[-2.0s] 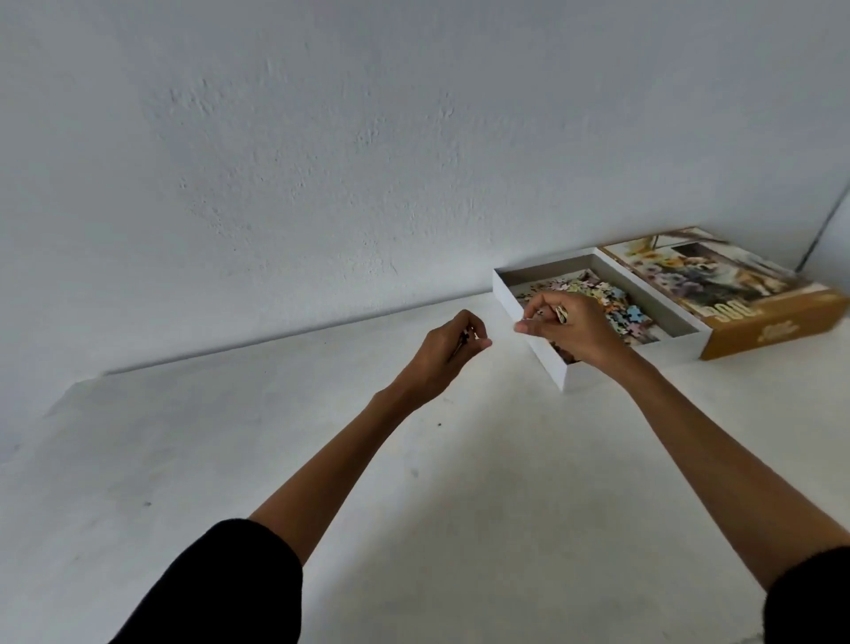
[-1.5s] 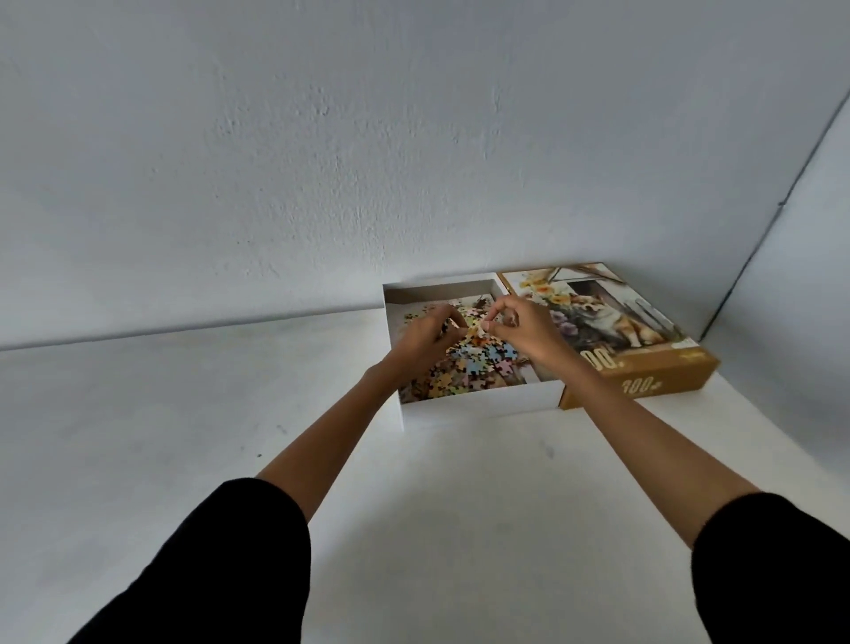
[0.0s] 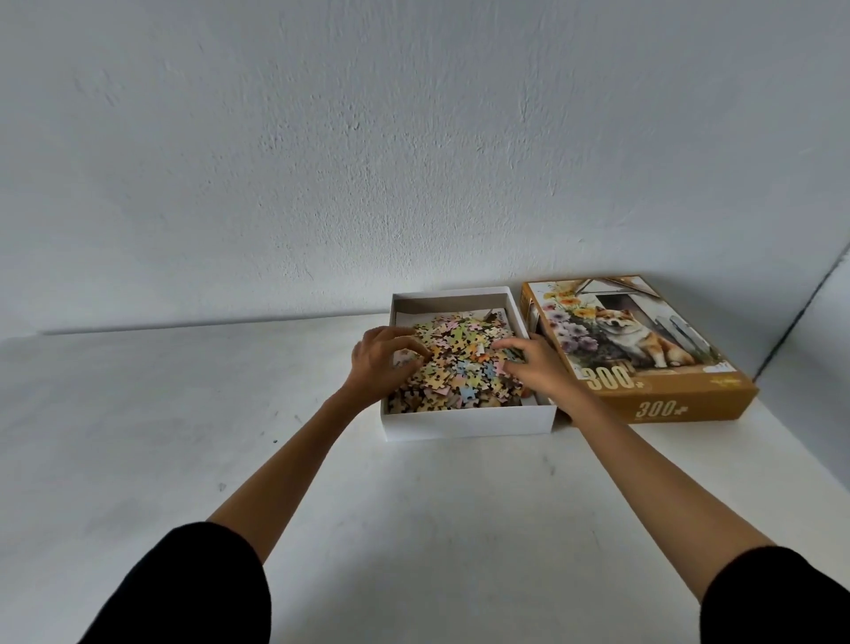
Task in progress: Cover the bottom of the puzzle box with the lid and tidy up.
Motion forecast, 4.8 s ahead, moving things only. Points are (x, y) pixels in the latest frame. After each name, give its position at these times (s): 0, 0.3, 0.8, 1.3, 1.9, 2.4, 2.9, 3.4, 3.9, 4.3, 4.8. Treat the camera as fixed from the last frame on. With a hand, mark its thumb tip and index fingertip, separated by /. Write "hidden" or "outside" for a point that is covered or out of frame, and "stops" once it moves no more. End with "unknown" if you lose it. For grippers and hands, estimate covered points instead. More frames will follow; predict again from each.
white puzzle box bottom with pieces: (462, 363) (453, 364) (312, 357) (173, 439) (194, 460) stops
left hand: (424, 360)/(425, 351) (418, 357)/(417, 335) (269, 348)/(280, 320) (128, 430)/(139, 401) (188, 478)/(210, 436) (197, 435)/(189, 433) (203, 415)/(222, 386) (202, 429)/(207, 382) (198, 420)/(215, 393) (196, 407)/(211, 390) (318, 352)/(330, 341)
right hand: (496, 365)/(488, 347) (485, 372)/(478, 341) (345, 372)/(348, 329) (215, 448)/(227, 398) (219, 456)/(217, 419) (227, 452)/(241, 445) (169, 522)/(213, 450) (237, 423)/(248, 382) (224, 453)/(241, 416) (223, 421)/(227, 395) (378, 365)/(387, 342)

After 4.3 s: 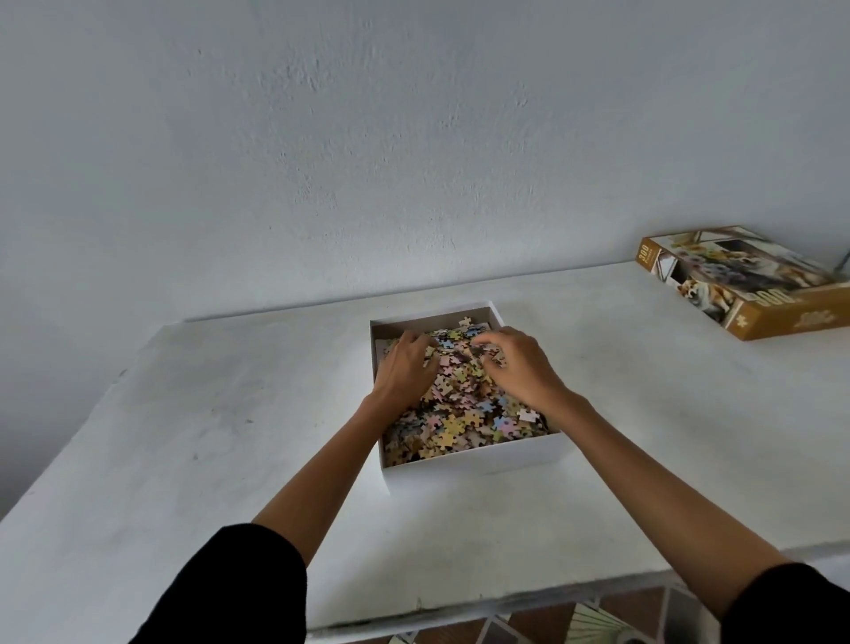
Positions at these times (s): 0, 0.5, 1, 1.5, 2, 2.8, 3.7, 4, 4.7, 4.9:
orange puzzle box lid with dog picture: (741, 275) (741, 275) (741, 275) (727, 282) (680, 260) (460, 337) (451, 350) (446, 351) (449, 369) (448, 370)
left hand: (438, 351)/(434, 339) (556, 290)/(552, 283) (732, 271)/(715, 265) (763, 286)/(724, 266) (694, 259)/(662, 241) (437, 353)/(420, 326) (389, 366)/(399, 346) (386, 375)/(396, 354) (402, 394)/(400, 369) (406, 396)/(401, 378)
right hand: (483, 354)/(472, 336) (617, 294)/(612, 277) (798, 270)/(792, 250) (800, 275)/(801, 263) (746, 259)/(753, 238) (501, 354)/(508, 315) (477, 367)/(488, 326) (475, 368)/(485, 325) (478, 397)/(482, 357) (482, 396)/(488, 359)

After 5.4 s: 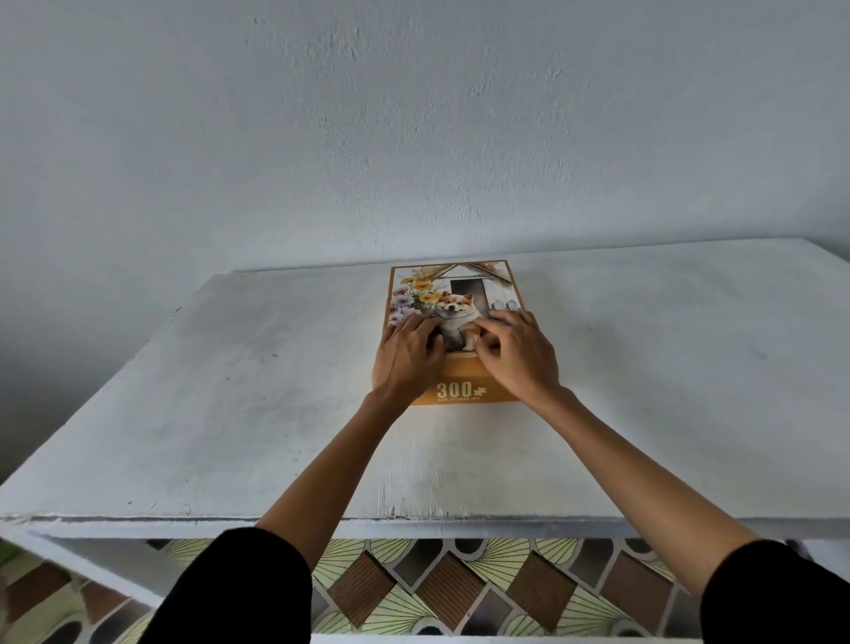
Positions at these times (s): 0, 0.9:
orange puzzle box lid with dog picture: (456, 321) (452, 266)
left hand: (440, 331)/(439, 315) (444, 275)/(438, 265)
right hand: (476, 336)/(478, 317) (468, 277)/(472, 266)

